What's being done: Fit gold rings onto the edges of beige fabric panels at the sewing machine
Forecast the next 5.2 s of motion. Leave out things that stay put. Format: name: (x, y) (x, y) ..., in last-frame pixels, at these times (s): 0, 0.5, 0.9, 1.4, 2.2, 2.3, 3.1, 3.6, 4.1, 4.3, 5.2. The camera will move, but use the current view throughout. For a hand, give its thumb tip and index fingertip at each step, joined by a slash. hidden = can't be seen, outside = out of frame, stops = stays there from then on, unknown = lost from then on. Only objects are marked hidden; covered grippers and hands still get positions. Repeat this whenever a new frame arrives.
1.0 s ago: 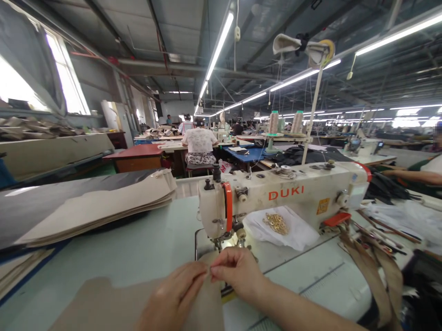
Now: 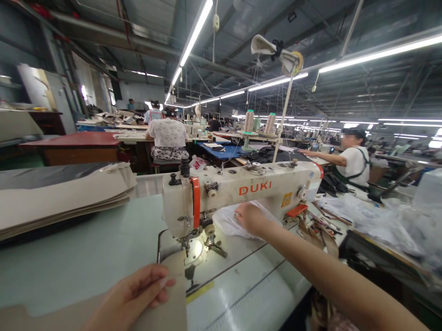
beige fabric panel: (100, 317) (100, 317) (100, 317) (100, 317) (100, 317) (100, 317) (100, 317) (100, 317) (100, 317) (100, 317) outside
small gold ring: hidden hidden (224, 243) (178, 277) (170, 285) (168, 286) (163, 291) (165, 289) (170, 287) (169, 287) (189, 282)
small beige fabric tab: (171, 277) (172, 279) (173, 283) (168, 285) (165, 286) (165, 286) (161, 295) (163, 291) (168, 287) (167, 289) (183, 285)
left hand: (172, 279)/(170, 284) (172, 282)/(172, 287) (169, 288)/(171, 294) (166, 289)/(167, 292) (166, 283)/(165, 278) (166, 283)/(164, 279) (164, 292)/(160, 295) (164, 293)/(156, 299) (169, 289)/(161, 293) (168, 289)/(157, 294) (168, 299)/(173, 269)
right hand: (238, 217)/(237, 220) (236, 216)/(233, 217) (225, 247)/(224, 242) (179, 282)/(180, 277) (170, 282)/(174, 276) (171, 280)/(174, 277) (165, 293)/(165, 288) (174, 288)/(173, 294) (175, 287)/(175, 292) (171, 290)/(175, 290) (192, 282)/(191, 288)

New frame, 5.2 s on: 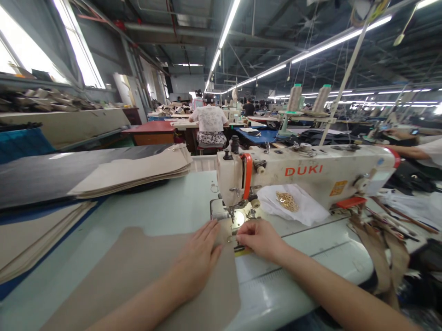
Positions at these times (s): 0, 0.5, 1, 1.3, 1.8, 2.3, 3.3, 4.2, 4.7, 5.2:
beige fabric panel: (160, 278) (159, 289) (156, 289) (158, 287) (160, 286) (156, 287) (159, 279) (159, 283) (156, 287) (169, 271)
small gold ring: (235, 238) (228, 231) (230, 229) (232, 231) (232, 231) hidden hidden hidden hidden hidden
small beige fabric tab: (231, 239) (224, 231) (228, 229) (230, 231) (230, 231) hidden hidden hidden hidden hidden
left hand: (221, 246)/(222, 226) (221, 246)/(224, 232) (223, 234)/(225, 242) (224, 234)/(226, 242) (225, 233)/(227, 241) (225, 234)/(228, 241) (227, 231)/(228, 239) (227, 232)/(229, 239) (226, 237)/(232, 239) (233, 227)/(237, 230)
right hand: (237, 239)/(237, 243) (230, 235)/(231, 237) (228, 231)/(231, 237) (237, 236)/(236, 241) (236, 238)/(238, 243) (248, 264)/(245, 260) (231, 259)/(232, 261) (232, 253)/(231, 252) (230, 248)/(231, 248) (236, 239)/(235, 238)

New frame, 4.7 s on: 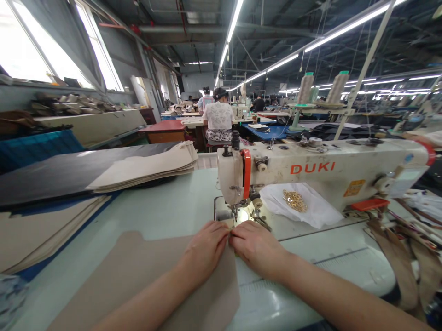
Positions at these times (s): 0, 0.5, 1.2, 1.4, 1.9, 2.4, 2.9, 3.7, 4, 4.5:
beige fabric panel: (160, 279) (176, 261) (184, 247) (184, 249) (178, 259) (181, 250) (183, 245) (157, 276) (131, 303) hidden
left hand: (228, 235)/(234, 238) (235, 226)/(239, 229) (234, 220)/(239, 221) (234, 220)/(240, 220) (234, 223)/(238, 222) (234, 223)/(238, 224) (234, 220)/(238, 222) (219, 234)/(226, 232) (209, 249)/(218, 232) unknown
right hand: (232, 246)/(233, 247) (239, 238)/(238, 236) (239, 232)/(237, 230) (239, 232)/(238, 231) (239, 242)/(238, 240) (238, 239)/(240, 239) (237, 235)/(238, 235) (232, 244)/(229, 247) (236, 241)/(233, 243) (237, 243)/(236, 248)

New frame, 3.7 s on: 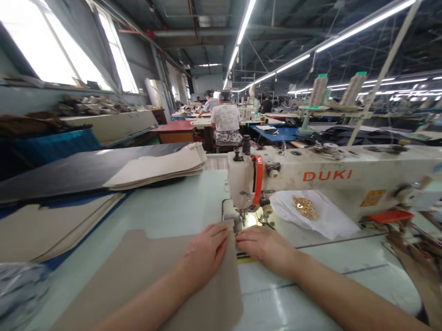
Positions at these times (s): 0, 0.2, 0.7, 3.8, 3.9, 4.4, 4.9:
beige fabric panel: (166, 278) (141, 305) hidden (154, 166) stops
beige fabric panel: (48, 225) (48, 225) (48, 225) (140, 289) (154, 298) (182, 290) (189, 293)
left hand: (226, 238)/(233, 236) (216, 253)/(226, 236) unknown
right hand: (240, 249)/(236, 252) (243, 246)/(240, 248) (245, 248)/(243, 253) (246, 315)/(234, 304) (234, 287)/(223, 280) (227, 272)/(220, 261) (227, 275)/(221, 261)

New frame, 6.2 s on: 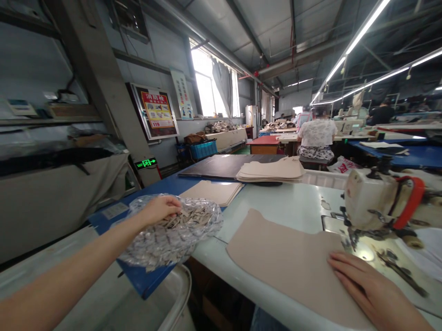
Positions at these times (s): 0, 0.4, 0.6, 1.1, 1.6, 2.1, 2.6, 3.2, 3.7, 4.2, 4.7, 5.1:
beige fabric panel: (296, 268) (282, 252) (283, 234) stops
small gold ring: hidden hidden hidden hidden hidden hidden hidden outside (430, 252) (401, 251) (365, 249) (365, 244)
small beige fabric tab: (181, 211) (253, 226) (320, 247) (369, 249) (365, 257) (368, 257) (367, 257) (366, 257) (368, 258) (367, 255) (360, 248) (358, 246)
left hand: (184, 210)/(180, 211) (267, 226)/(256, 228) (322, 243)/(306, 241) (366, 254)/(354, 245) (370, 258)/(361, 264) (367, 256)/(362, 266) (364, 254)/(362, 264) (362, 255)/(362, 264) (366, 256)/(365, 264) (366, 253)/(365, 261) (366, 251)/(363, 257) (358, 245)/(354, 249)
right hand: (338, 276)/(327, 263) (337, 270)/(322, 261) (338, 260)/(329, 247) (381, 255)/(376, 257) (412, 260)/(394, 256) outside outside outside (439, 259)/(438, 261) (416, 257)/(411, 255) (366, 249)/(370, 252) (370, 244)/(363, 248)

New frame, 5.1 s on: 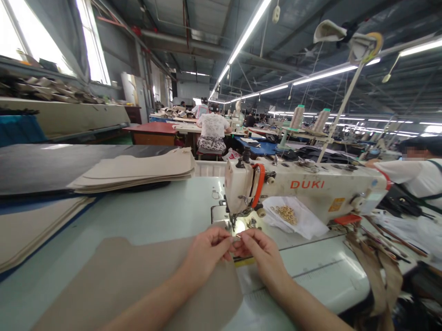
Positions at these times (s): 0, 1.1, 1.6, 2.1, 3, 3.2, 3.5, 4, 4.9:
small gold ring: (239, 236) (254, 228) (246, 241) (242, 238) (238, 238) (236, 239) stops
left hand: (235, 239)/(232, 244) (234, 241)/(229, 246) (232, 240)/(228, 245) (233, 239)/(229, 246) (234, 241)/(235, 250) (235, 242)/(233, 252) (237, 248)/(234, 259) (242, 240)/(236, 245) (239, 242)/(230, 245)
right hand: (241, 236)/(238, 240) (255, 230)/(258, 231) (249, 245)/(247, 246) (251, 246)/(247, 251) (240, 242)/(238, 241) (237, 241)/(236, 242) (240, 246)/(235, 249) (237, 243)/(238, 242) (235, 242)/(237, 241)

